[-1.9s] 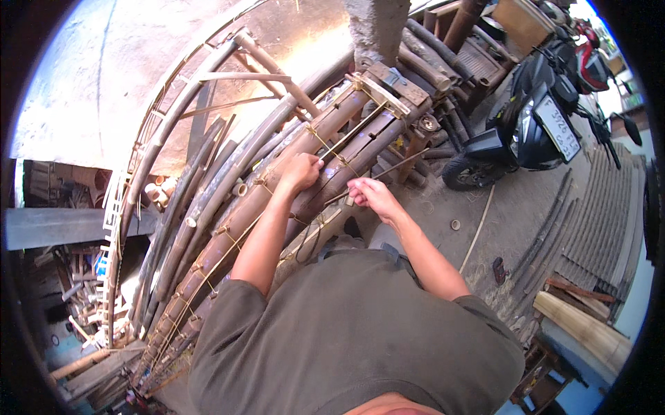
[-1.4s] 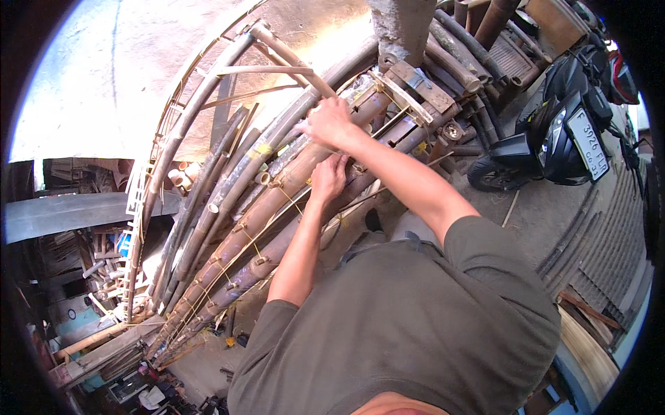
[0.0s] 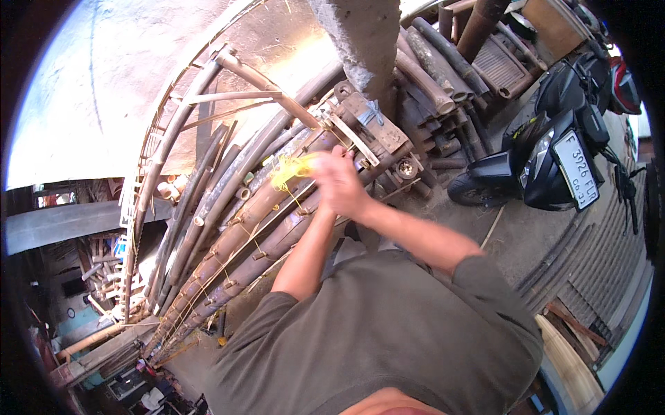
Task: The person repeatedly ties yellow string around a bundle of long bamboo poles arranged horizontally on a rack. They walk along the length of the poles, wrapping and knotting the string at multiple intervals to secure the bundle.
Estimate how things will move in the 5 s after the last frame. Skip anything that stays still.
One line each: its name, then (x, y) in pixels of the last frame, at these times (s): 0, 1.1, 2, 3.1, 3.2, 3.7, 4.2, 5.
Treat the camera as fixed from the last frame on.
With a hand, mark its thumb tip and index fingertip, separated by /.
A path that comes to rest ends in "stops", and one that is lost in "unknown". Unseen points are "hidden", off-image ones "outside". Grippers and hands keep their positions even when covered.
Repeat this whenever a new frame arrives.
yellow string bundle: (291, 169) (355, 212) hidden hidden hidden hidden hidden hidden
yellow string bundle: hidden hidden hidden hidden hidden hidden (183, 216) (251, 262)
yellow string bundle: hidden hidden hidden hidden hidden hidden (188, 268) (204, 247)
left hand: (352, 155)/(347, 154) (295, 115)/(291, 114) (274, 222)/(274, 218) (237, 209)/(247, 207) (228, 181)/(239, 182) (222, 255)/(223, 250) (228, 253)/(231, 248) (199, 237)/(203, 233)
right hand: (318, 159)/(313, 170) (353, 203)/(363, 198) (205, 227)/(213, 227) (269, 279)/(282, 280) (272, 283)/(283, 284) (256, 276)/(251, 272) (184, 249)/(197, 255) (220, 321)/(223, 316)

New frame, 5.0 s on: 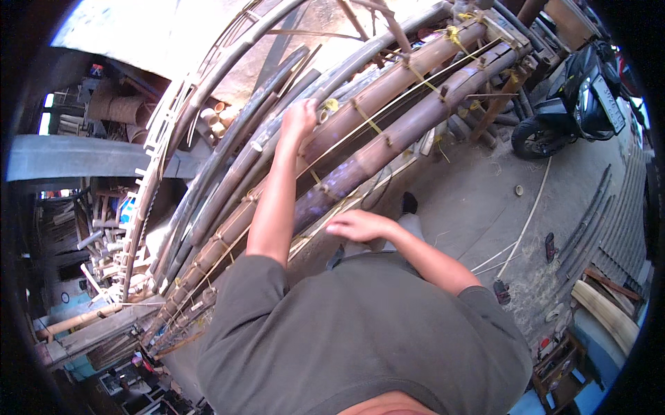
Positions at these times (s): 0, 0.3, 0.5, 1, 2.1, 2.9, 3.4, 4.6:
yellow string bundle: (377, 148) (403, 173) (403, 173) (403, 173) hidden hidden hidden hidden
yellow string bundle: hidden (278, 172) (286, 199) (302, 253) hidden hidden hidden hidden
yellow string bundle: hidden hidden (244, 186) (259, 173) hidden hidden hidden hidden
yellow string bundle: hidden hidden hidden hidden (200, 187) (266, 233) (302, 256) hidden
yellow string bundle: hidden hidden hidden hidden (214, 237) (242, 189) (217, 216) hidden
left hand: (312, 103)/(311, 107) (313, 171)/(305, 164) (312, 164)/(314, 160) (286, 146)/(296, 149) (267, 208)/(272, 203) (235, 182)/(238, 176) (242, 242)/(242, 235) (194, 241)/(197, 238)
right hand: (330, 230)/(327, 229) (291, 167)/(282, 178) (275, 145)/(291, 139) (309, 232)/(320, 234) (217, 201)/(230, 210) (257, 286)/(259, 281) (184, 251)/(194, 256) (228, 309)/(229, 305)

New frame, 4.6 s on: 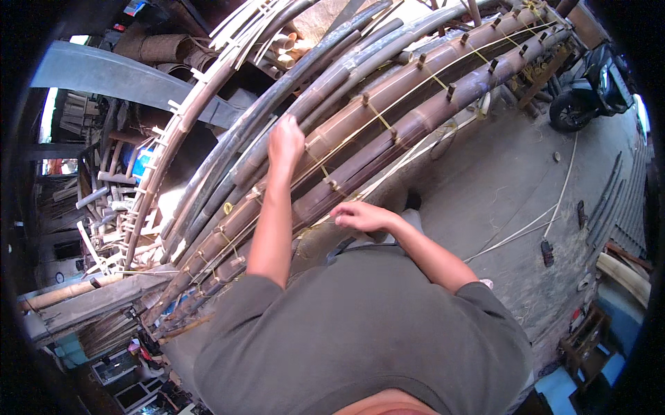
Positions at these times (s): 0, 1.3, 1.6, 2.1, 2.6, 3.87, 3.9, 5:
yellow string bundle: hidden (311, 227) (354, 221) hidden hidden hidden hidden hidden
yellow string bundle: hidden hidden hidden (205, 221) (308, 291) (334, 235) (334, 235) hidden
yellow string bundle: hidden hidden hidden hidden (243, 227) (235, 201) (235, 201) hidden
yellow string bundle: (228, 207) (228, 207) (228, 207) (228, 207) (228, 207) (190, 239) (204, 235) hidden
left hand: (298, 117)/(296, 121) (284, 113)/(294, 113) (280, 129)/(281, 127) (281, 219)/(279, 207) (270, 210)/(273, 208) (244, 239)/(248, 234) (244, 238)/(250, 234) (202, 258)/(208, 257)
right hand: (338, 221)/(334, 219) (325, 236)/(341, 233) (316, 247)/(312, 236) (227, 225)/(231, 235) (278, 270)/(297, 265) (206, 226)/(217, 220) (213, 219)/(225, 210) (238, 283)/(232, 287)

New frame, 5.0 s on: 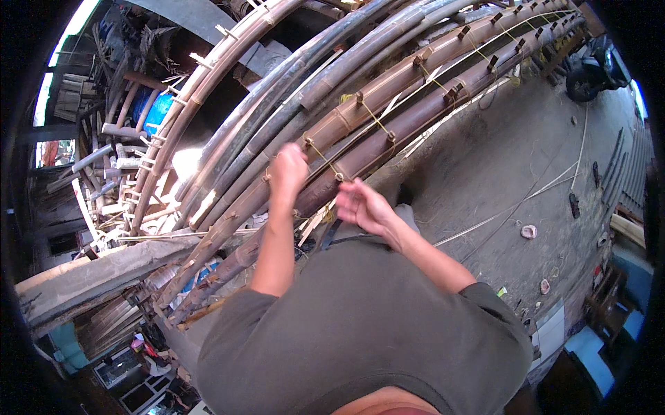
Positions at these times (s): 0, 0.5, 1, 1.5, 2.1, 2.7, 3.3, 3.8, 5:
long thin bamboo strip: (499, 215) (499, 215) (499, 215) (499, 215) (499, 215) (499, 215) (499, 215) (499, 215) (558, 211)
yellow string bundle: hidden (282, 137) (325, 229) hidden hidden hidden hidden hidden hidden
yellow string bundle: hidden hidden (281, 98) (288, 115) (295, 133) (295, 133) (295, 133) hidden hidden
yellow string bundle: hidden hidden hidden hidden hidden (251, 170) (305, 253) hidden hidden
left hand: (297, 149)/(300, 153) (328, 158)/(330, 157) (287, 103)/(294, 112) (274, 169)/(270, 170) (310, 190)/(307, 187) (297, 196)/(302, 194) (274, 139)/(275, 139) (382, 328)/(422, 313) (515, 168)/(509, 163)
right hand: (357, 180)/(344, 189) (288, 123)/(299, 134) (335, 215)/(350, 215) (321, 222)/(319, 220) (327, 170)/(318, 180) (249, 165)/(257, 174) (295, 244)/(310, 246) (400, 224)/(405, 219) (513, 222)/(508, 224)

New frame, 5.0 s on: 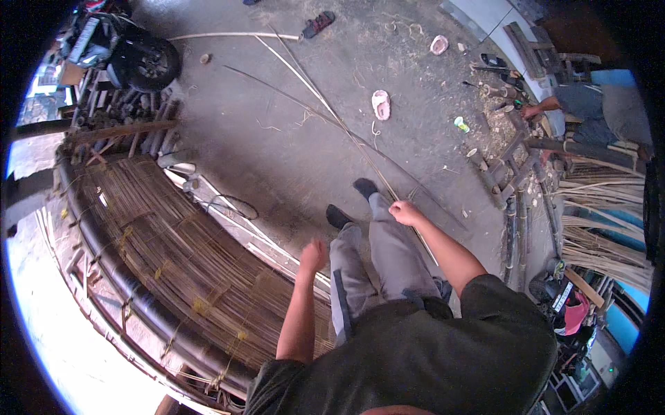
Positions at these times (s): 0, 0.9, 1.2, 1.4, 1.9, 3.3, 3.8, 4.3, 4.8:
long thin bamboo strip: (359, 145) (349, 112) (361, 35) outside (176, 332) (96, 246) (109, 237) (122, 237) (126, 235)
yellow string bundle: hidden hidden hidden hidden hidden hidden (92, 168) (72, 154) (65, 215)
left hand: (323, 243)/(319, 246) (345, 249)/(330, 249) (327, 228)/(307, 229) (278, 219)/(258, 218) (268, 413)/(277, 407) (65, 225)/(67, 227) (73, 210)/(75, 212) (78, 196)/(81, 200) (73, 201)/(77, 200)
right hand: (390, 210)/(392, 210) (370, 152)/(375, 150) (379, 89)/(378, 91) (256, 70)/(256, 74) (205, 379)/(214, 382) (135, 126)/(138, 129) (100, 151)/(105, 152) (61, 176)/(61, 181) (53, 231)/(59, 228)

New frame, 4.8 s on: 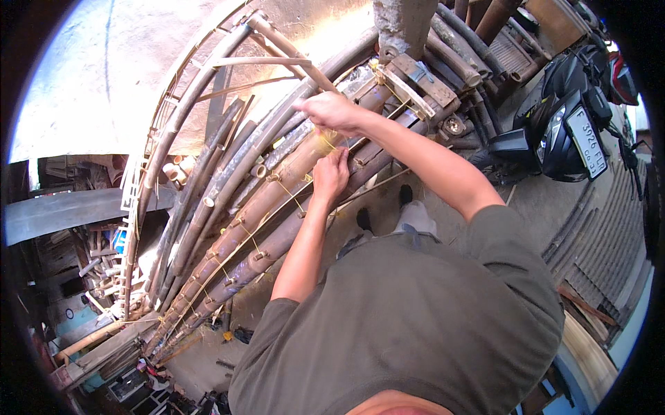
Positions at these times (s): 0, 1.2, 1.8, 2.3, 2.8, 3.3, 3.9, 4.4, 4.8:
yellow string bundle: hidden (399, 86) (349, 73) (427, 171) (398, 162) hidden hidden hidden hidden
yellow string bundle: hidden hidden hidden hidden hidden (357, 205) (321, 277) (288, 260) hidden
left hand: (345, 152)/(346, 151) (403, 113)/(395, 114) (404, 107)/(403, 109) (392, 93)/(396, 94) (339, 72)/(330, 69) (304, 194)/(296, 188) (292, 191)/(293, 192) (268, 147)/(270, 145) (265, 225)/(262, 220)
right hand: (297, 103)/(303, 124) (413, 109)/(407, 117) (354, 88)/(353, 87) (418, 151)/(426, 163) (415, 175)/(408, 159) (329, 188)/(324, 195) (305, 246)/(318, 246) (296, 254)/(300, 248) (264, 235)/(259, 240)

